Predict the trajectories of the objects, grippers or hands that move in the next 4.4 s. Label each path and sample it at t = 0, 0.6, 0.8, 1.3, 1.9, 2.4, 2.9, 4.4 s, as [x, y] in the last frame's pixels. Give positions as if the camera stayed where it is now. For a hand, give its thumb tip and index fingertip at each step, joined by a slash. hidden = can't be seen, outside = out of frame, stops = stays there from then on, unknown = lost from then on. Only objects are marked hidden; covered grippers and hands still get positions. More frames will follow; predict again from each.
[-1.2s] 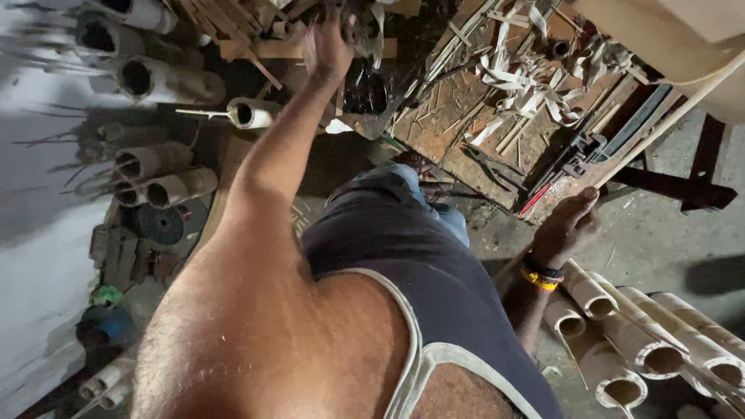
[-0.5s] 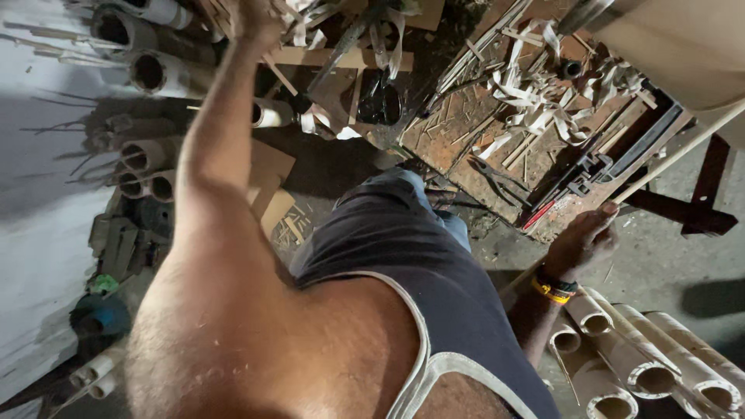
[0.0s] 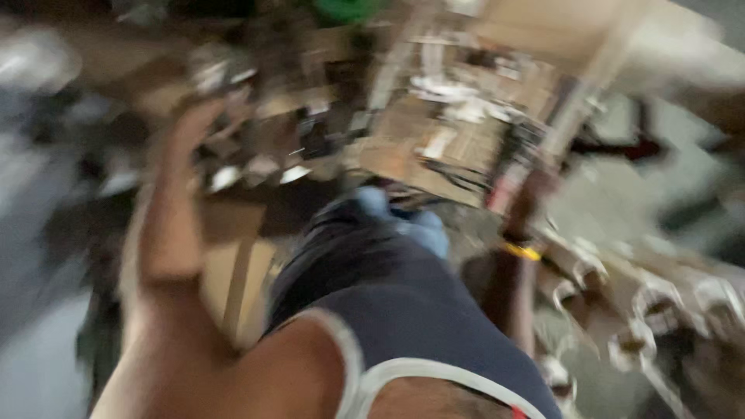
flat metal blade tool with dark handle: hidden [234, 85] [466, 47] [575, 24] outside [530, 18] [536, 18] [552, 17]
long narrow beige paper strip: [581, 99] [560, 107] [565, 102] [554, 116] [543, 125] [531, 141] [539, 127] [528, 143]
left hand: [228, 93]/[229, 94] [321, 132]/[323, 141] [467, 124]/[463, 121] [552, 66]/[549, 68] [555, 52]/[548, 56] [557, 46]/[552, 51] [543, 66]/[544, 61] [555, 46]/[548, 36]
right hand: [552, 158]/[530, 181] [535, 156]/[509, 182] [538, 154]/[508, 173] [521, 181]/[498, 199] [513, 188]/[490, 212] [494, 219]/[474, 233] [504, 202]/[480, 222] [488, 223]/[467, 239]

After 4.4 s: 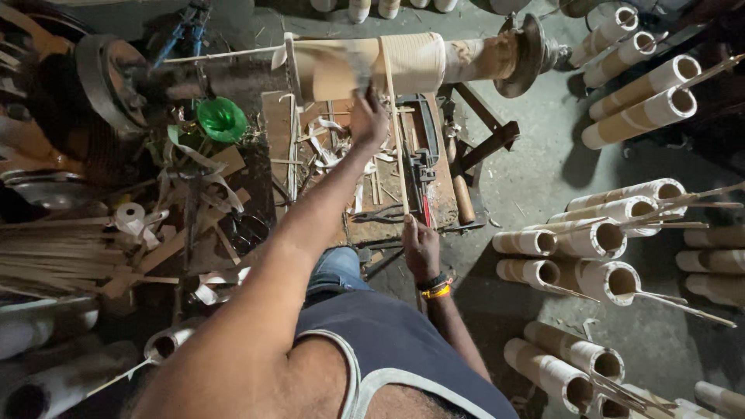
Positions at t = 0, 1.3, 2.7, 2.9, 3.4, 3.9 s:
right hand: [410, 216]/[405, 240] [408, 215]/[404, 239] [415, 236]/[412, 261] stops

